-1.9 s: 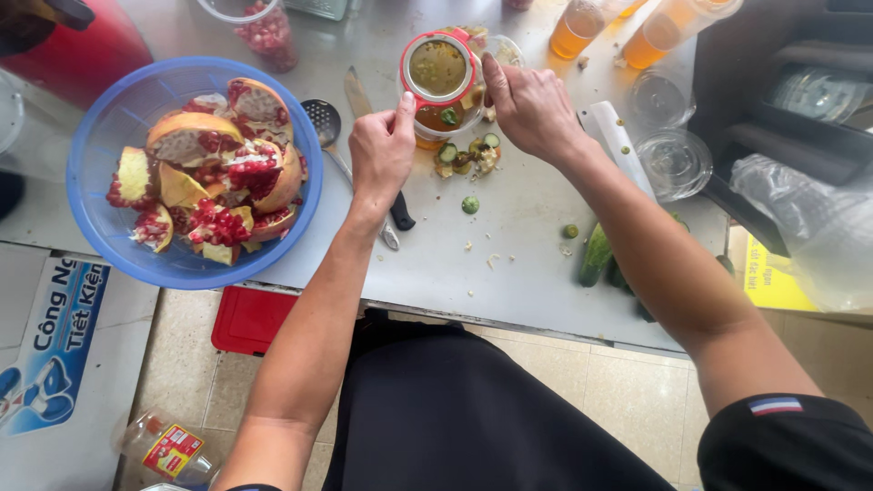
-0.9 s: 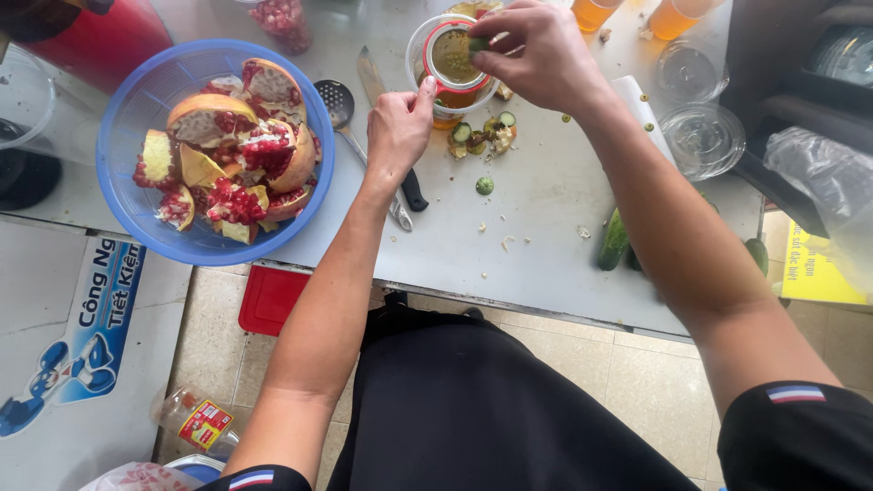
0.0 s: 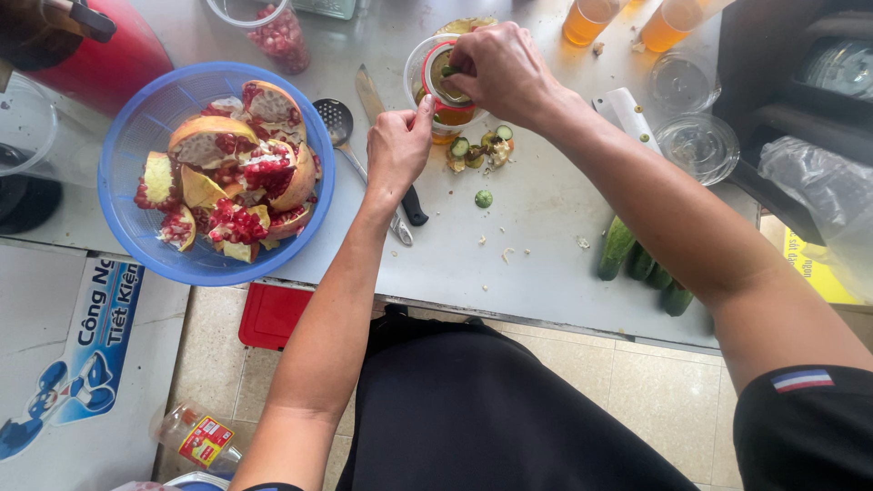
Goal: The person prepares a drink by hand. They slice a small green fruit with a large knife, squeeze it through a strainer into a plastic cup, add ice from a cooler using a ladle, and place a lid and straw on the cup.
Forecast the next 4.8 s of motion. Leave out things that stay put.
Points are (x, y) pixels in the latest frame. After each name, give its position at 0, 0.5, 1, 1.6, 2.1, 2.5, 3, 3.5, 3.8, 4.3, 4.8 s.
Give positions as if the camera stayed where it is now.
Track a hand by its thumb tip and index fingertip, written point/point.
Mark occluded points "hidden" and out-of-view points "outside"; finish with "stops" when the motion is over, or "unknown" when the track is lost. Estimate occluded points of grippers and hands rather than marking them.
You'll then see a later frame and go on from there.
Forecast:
red-rimmed mesh strainer: (447, 74) (454, 74) (453, 68) (447, 71) (456, 79) (443, 98) (384, 58) (37, 245) outside outside outside
clear plastic drink cup: (439, 106) (439, 106) (439, 106) (439, 106) (439, 106) (430, 107) (341, 108) outside outside outside outside
small green citrus half: (452, 67) hidden hidden (493, 79) hidden hidden hidden hidden hidden hidden hidden
left hand: (432, 94)/(423, 140) (437, 93)/(428, 137) (434, 92)/(427, 137) (417, 102)/(422, 149) (436, 147)/(397, 118) (480, 134)/(410, 67) (448, 119)/(333, 23) (202, 253)/outside (110, 348)/outside (19, 380)/outside (48, 344)/outside
right hand: (449, 79)/(458, 66) (452, 52)/(480, 60) (473, 77)/(500, 82) (499, 62)/(506, 74) (471, 138)/(457, 152) (492, 139)/(475, 154) (487, 102)/(463, 127) (205, 208)/(213, 237) (91, 309)/(139, 329) (11, 374)/(28, 388) outside

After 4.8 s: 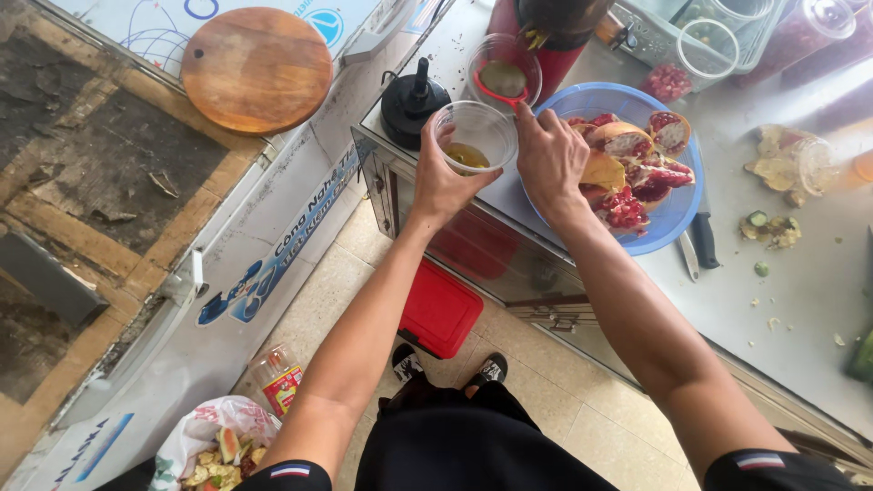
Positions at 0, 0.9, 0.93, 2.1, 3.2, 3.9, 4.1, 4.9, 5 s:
red-rimmed mesh strainer: (502, 80) (570, 60) (589, 65) (756, 142) hidden hidden hidden hidden hidden
clear plastic drink cup: (471, 142) (489, 153) (499, 155) (471, 306) (380, 325) (400, 329) (419, 332) (549, 297) (555, 298)
cooler with red lid: (436, 308) (436, 308) (436, 308) (436, 308) (476, 267) (481, 287) stops
perforated metal ladle: (687, 252) (687, 252) (687, 252) (687, 252) hidden hidden hidden (664, 198) (658, 189)
left hand: (499, 173)/(442, 107) (502, 188)/(454, 115) (507, 193)/(461, 117) (484, 312)/(409, 268) (409, 348)/(361, 317) (423, 354)/(382, 317) (438, 360)/(402, 316) (545, 329)/(523, 263) (548, 329)/(527, 263)
right hand: (520, 117)/(521, 99) (612, 106)/(603, 115) (632, 116)/(621, 124) (605, 274)/(574, 272) (468, 278)/(473, 267) (452, 334)/(459, 318) (469, 318)/(481, 296) (666, 212)/(672, 204) (662, 206)/(677, 202)

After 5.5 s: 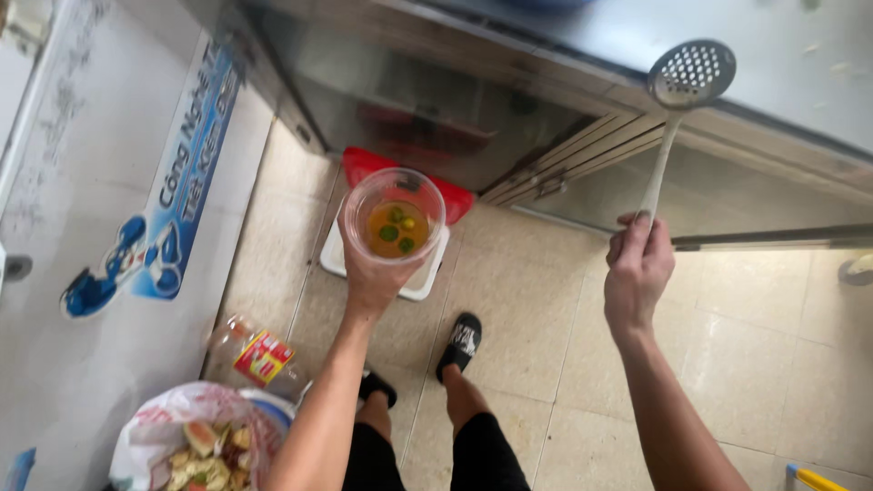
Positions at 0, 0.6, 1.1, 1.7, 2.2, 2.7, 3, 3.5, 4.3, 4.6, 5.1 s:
clear plastic drink cup: (396, 218) (331, 273) (329, 277) (345, 274) (356, 265) (328, 270) (321, 271) (346, 267) (317, 273) (314, 273) (333, 270)
perforated metal ladle: (672, 125) (436, 239) (384, 235) (403, 231) (409, 222) (405, 258) (376, 249) (412, 232) (416, 232) (373, 247) (396, 242)
left hand: (431, 253)/(365, 194) (362, 283)/(297, 267) (360, 285)/(301, 274) (373, 282)/(318, 266) (383, 274)/(332, 255) (357, 278)/(298, 265) (349, 280)/(290, 270) (373, 276)/(322, 259) (346, 280)/(287, 269) (343, 280)/(284, 271) (361, 278)/(306, 264)
right hand: (639, 224)/(617, 229) (449, 251)/(454, 250) (402, 249)/(405, 250) (435, 241)/(438, 239) (439, 254)/(437, 244) (418, 259)/(422, 259) (396, 253)/(399, 256) (444, 246)/(445, 244) (428, 242)/(432, 243) (393, 251)/(393, 252) (428, 247)/(430, 245)

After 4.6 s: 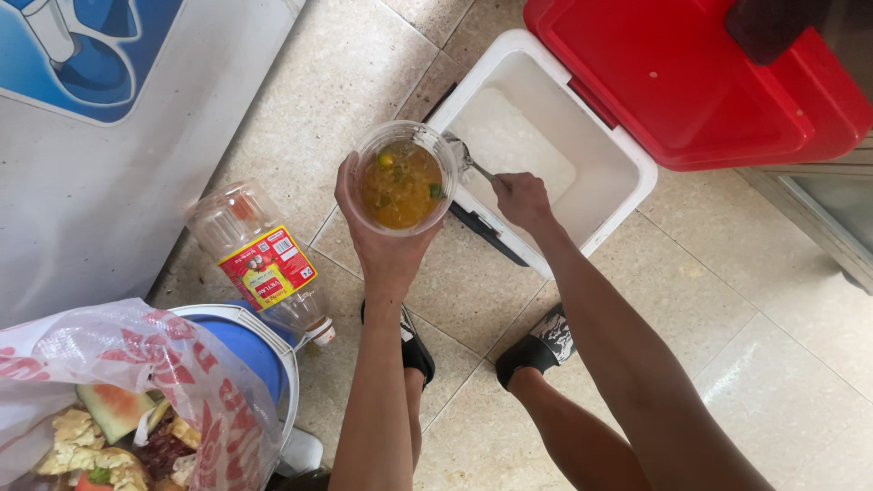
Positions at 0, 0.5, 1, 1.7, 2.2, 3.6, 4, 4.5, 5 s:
clear plastic drink cup: (402, 179) (442, 189) (522, 200) (397, 171) (408, 177) (431, 173) (464, 182) (506, 204) outside
cooler with red lid: (580, 125) (580, 125) (580, 125) (580, 125) (580, 125) (580, 125) (580, 125) (580, 125) (528, 118)
perforated metal ladle: (472, 164) (559, 187) (840, 385) (509, 138) (490, 172) (505, 192) (664, 172) (623, 243) (784, 96)
left hand: (447, 209)/(351, 156) (479, 217)/(395, 158) (547, 228)/(480, 159) (447, 202)/(343, 145) (450, 206)/(355, 152) (471, 205)/(381, 147) (497, 213)/(417, 153) (534, 237)/(453, 166) (780, 411)/(703, 184)
right hand: (497, 179)/(493, 180) (595, 198)/(588, 194) (654, 285)/(653, 259) (524, 160)/(525, 166) (530, 184)/(522, 187) (522, 202)/(522, 201) (673, 229)/(663, 211) (568, 217)/(566, 198) (686, 153)/(706, 109)

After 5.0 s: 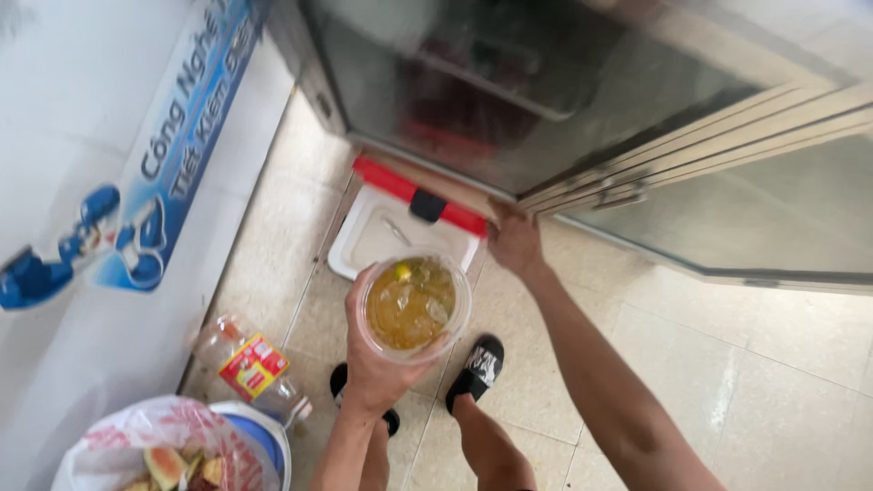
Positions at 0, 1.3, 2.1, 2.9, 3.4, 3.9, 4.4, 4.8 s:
clear plastic drink cup: (412, 304) outside outside outside outside stops
cooler with red lid: (409, 222) (384, 205) stops
left hand: (451, 341)/(379, 266) outside outside outside outside unknown
right hand: (491, 223)/(493, 197) outside outside outside unknown

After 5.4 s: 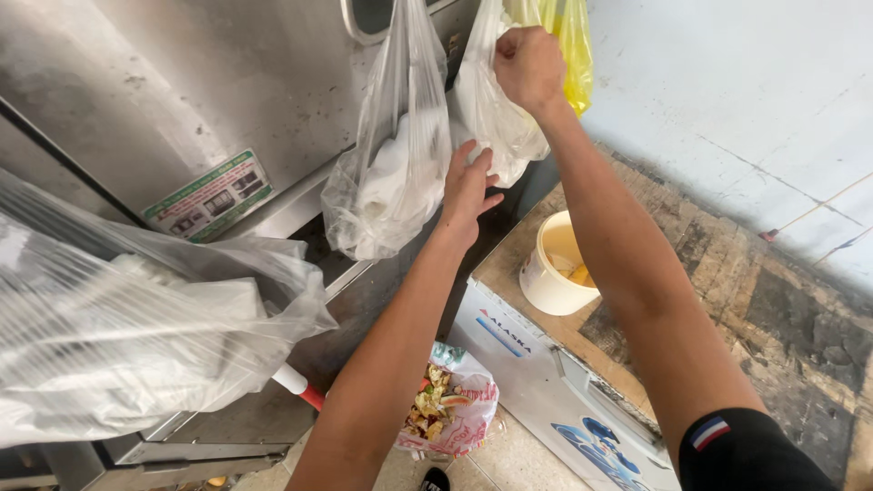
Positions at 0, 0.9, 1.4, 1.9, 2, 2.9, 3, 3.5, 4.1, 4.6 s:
thin translucent plastic bag: (507, 68) (715, 279) outside outside outside outside outside outside outside outside
left hand: (490, 151)/(477, 140) (696, 295)/(720, 237) outside/(753, 486) outside outside unknown
right hand: (502, 52)/(499, 49) (777, 255)/(762, 267) outside outside unknown

